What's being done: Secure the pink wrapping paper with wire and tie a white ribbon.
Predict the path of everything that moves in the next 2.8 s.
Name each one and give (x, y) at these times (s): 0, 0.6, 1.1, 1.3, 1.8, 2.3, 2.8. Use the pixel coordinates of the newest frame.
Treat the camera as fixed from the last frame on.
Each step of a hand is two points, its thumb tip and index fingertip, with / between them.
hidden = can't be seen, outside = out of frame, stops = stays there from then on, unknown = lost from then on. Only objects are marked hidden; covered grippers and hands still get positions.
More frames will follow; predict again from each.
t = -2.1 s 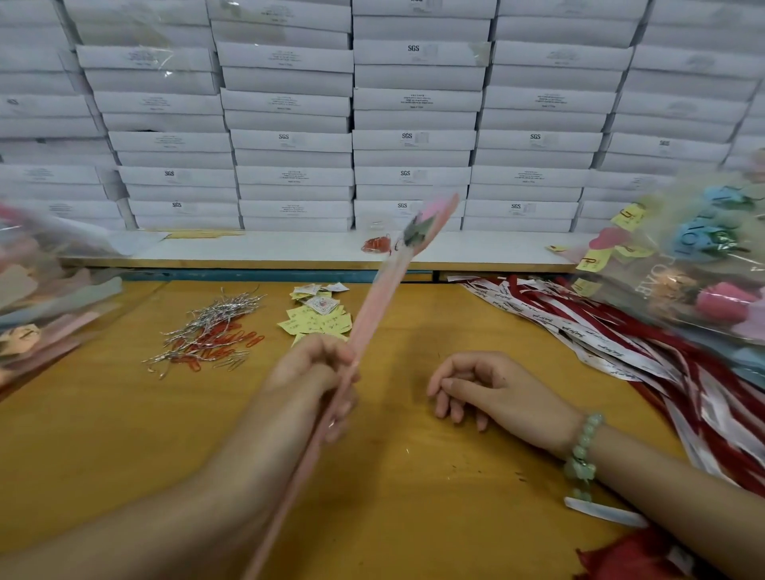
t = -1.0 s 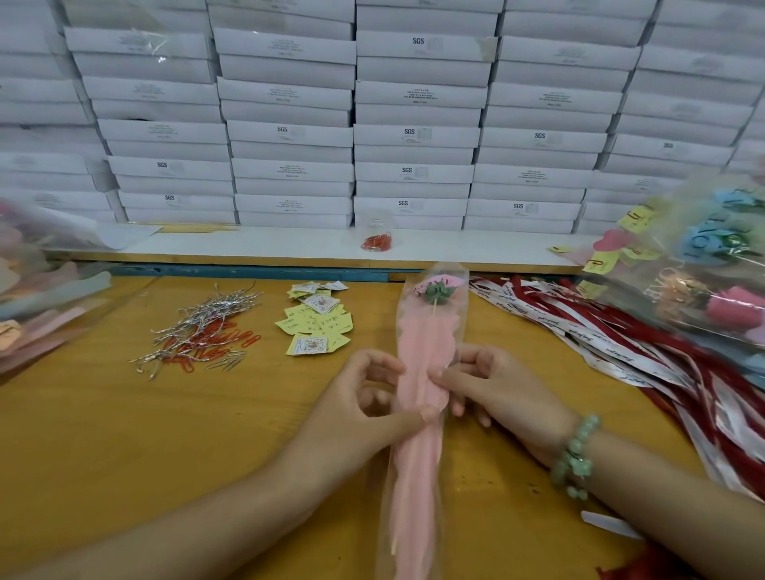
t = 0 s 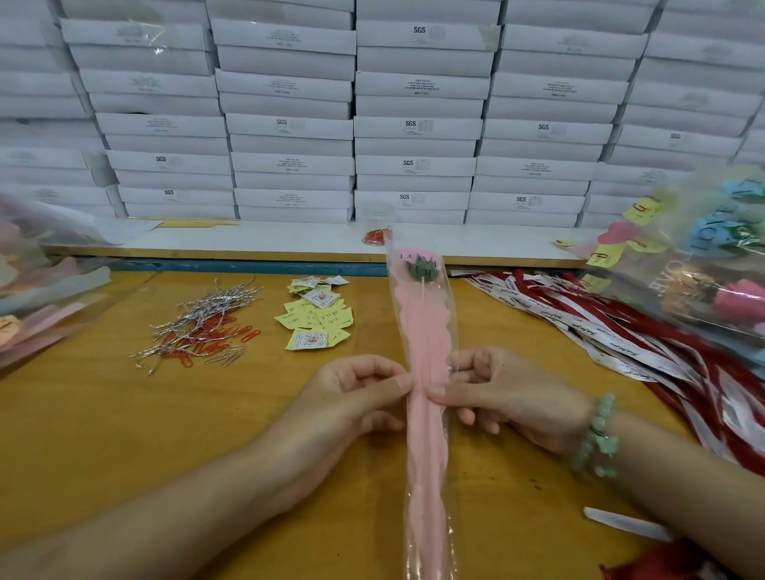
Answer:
left hand: (414, 386)/(420, 386) (428, 408)/(427, 404) (427, 409)/(423, 397) (427, 414)/(423, 395) (430, 418)/(433, 396) (439, 422)/(434, 407) (449, 435)/(414, 432)
right hand: (424, 398)/(418, 393) (424, 397)/(415, 389) (447, 394)/(428, 385) (443, 399)/(426, 389) (429, 403)/(417, 396) (434, 414)/(420, 373) (428, 417)/(412, 370)

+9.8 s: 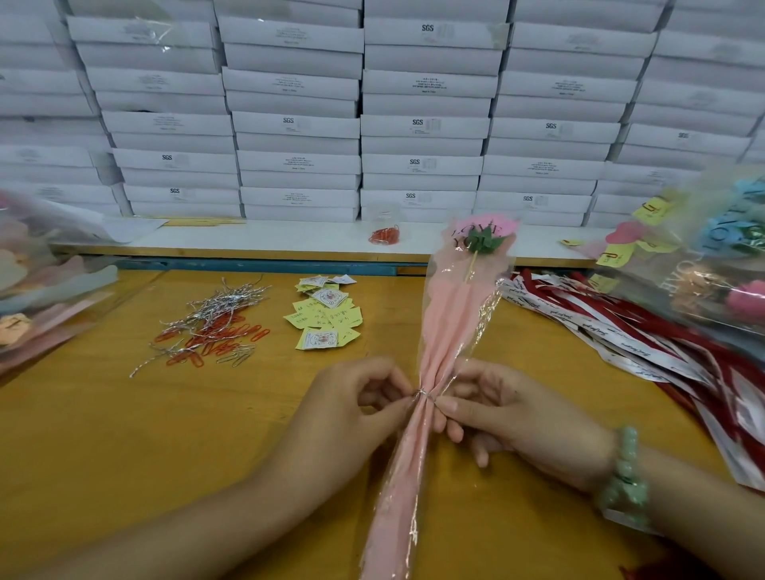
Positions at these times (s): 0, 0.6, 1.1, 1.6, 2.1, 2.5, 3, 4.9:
pink flower in pink paper and clear sleeve: (426, 397) (421, 399) (423, 397) (419, 403) (407, 399) (409, 399) (420, 399) (421, 404)
silver twist wire: (426, 395) (422, 397) (425, 400) (428, 425) (422, 419) (424, 405) (430, 413) (429, 451)
left hand: (416, 403)/(419, 406) (421, 409)/(430, 416) (421, 412)/(425, 411) (435, 397)/(411, 426) (417, 385)/(398, 416) (419, 384)/(399, 417) (430, 392)/(398, 422) (428, 402)/(401, 426)
right hand: (432, 405)/(422, 400) (425, 409)/(422, 405) (426, 406)/(424, 398) (420, 414)/(422, 410) (420, 436)/(425, 413) (424, 404)/(428, 412) (423, 410)/(427, 413) (617, 326)/(611, 321)

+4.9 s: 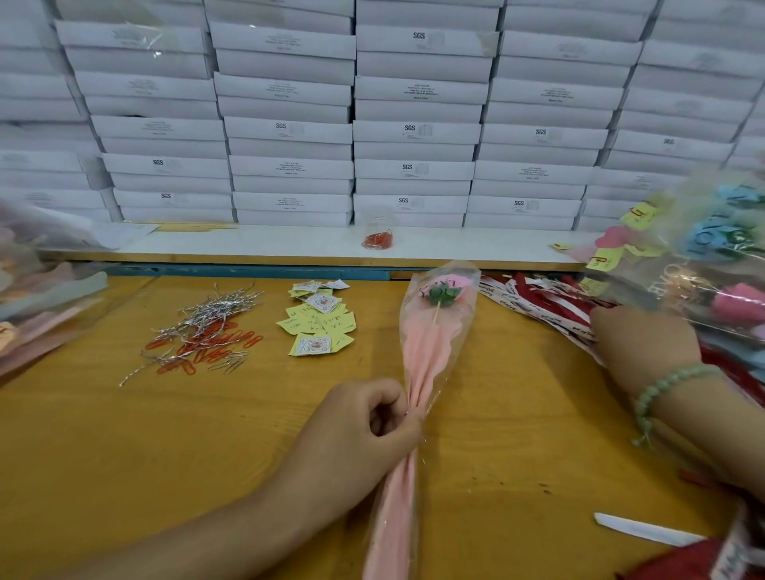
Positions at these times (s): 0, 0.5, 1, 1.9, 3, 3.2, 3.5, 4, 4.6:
pink flower in pink paper and clear sleeve: (415, 409) (414, 407) (410, 400) (408, 433) (411, 469) stops
white printed ribbon: hidden (597, 339) (438, 398) (433, 444) (444, 465) (441, 462) (439, 462) (435, 463) (426, 448)
left hand: (422, 408)/(395, 432) (422, 407)/(398, 434) (422, 391)/(393, 425) (415, 366)/(369, 429) (407, 412)/(443, 311) (393, 358)/(451, 293) (411, 324)/(431, 233) (384, 363)/(363, 373) (375, 403)/(360, 405)
right hand: (607, 329)/(602, 324) (612, 296)/(602, 289) (441, 395)/(455, 416) (432, 444)/(454, 463) (446, 456)/(460, 469) (445, 454)/(461, 470) (446, 456)/(458, 469) (446, 457)/(457, 469) (434, 443)/(450, 457)

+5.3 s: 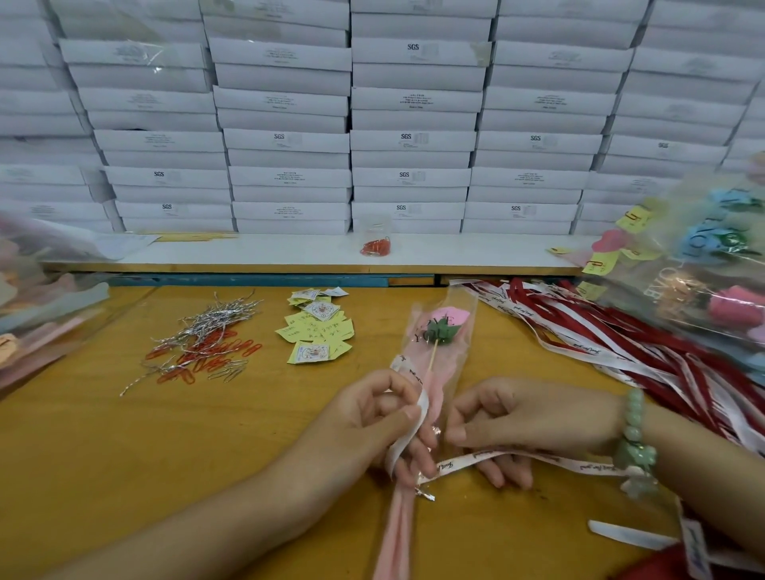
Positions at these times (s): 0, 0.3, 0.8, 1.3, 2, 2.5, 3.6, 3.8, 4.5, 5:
pink flower in pink paper and clear sleeve: (408, 472) (408, 472) (408, 472) (408, 472) (408, 472) (408, 472) (410, 460) (412, 451) (418, 439) (448, 448)
white printed ribbon: (438, 469) (440, 457) (427, 413) (429, 417) (403, 426) (406, 422) (422, 399) (422, 396) (427, 392) (450, 419)
left hand: (419, 409)/(415, 411) (428, 423)/(420, 413) (437, 435)/(467, 442) (429, 390)/(448, 459) (402, 376)/(441, 431) (416, 387)/(422, 404) (434, 428)/(425, 420) (429, 426)/(420, 420) (413, 431)/(407, 417) (414, 448)/(401, 434)
right hand: (439, 434)/(449, 448) (465, 358)/(480, 392) (496, 315)/(417, 355) (507, 336)/(537, 400) (431, 397)/(440, 417) (409, 427)/(403, 431) (421, 409)/(435, 403) (425, 400)/(424, 398) (454, 370)/(442, 352) (457, 367)/(463, 384)

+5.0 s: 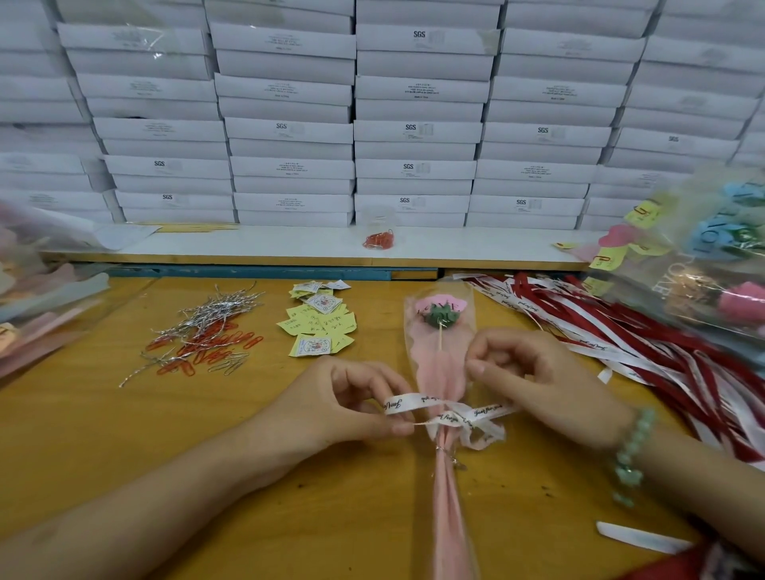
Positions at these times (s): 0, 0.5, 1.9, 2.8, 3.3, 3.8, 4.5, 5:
pink flower in pink paper and clear sleeve: (445, 442) (445, 442) (445, 442) (445, 442) (430, 430) (424, 408) (413, 408) (413, 408)
white printed ribbon: (454, 415) (459, 417) (461, 444) (456, 435) (435, 426) (424, 405) (418, 403) (413, 409)
left hand: (418, 443)/(404, 429) (385, 374)/(369, 403) (439, 444)/(421, 450) (431, 446)/(399, 447) (426, 435)/(412, 443) (413, 424)/(407, 435) (402, 375)/(419, 385) (371, 350)/(411, 345)
right hand: (462, 362)/(468, 379) (480, 365)/(532, 390) (501, 387)/(545, 382) (462, 359)/(488, 381) (445, 361)/(451, 350) (435, 381)/(417, 340) (432, 411)/(432, 404) (432, 408)/(437, 409)

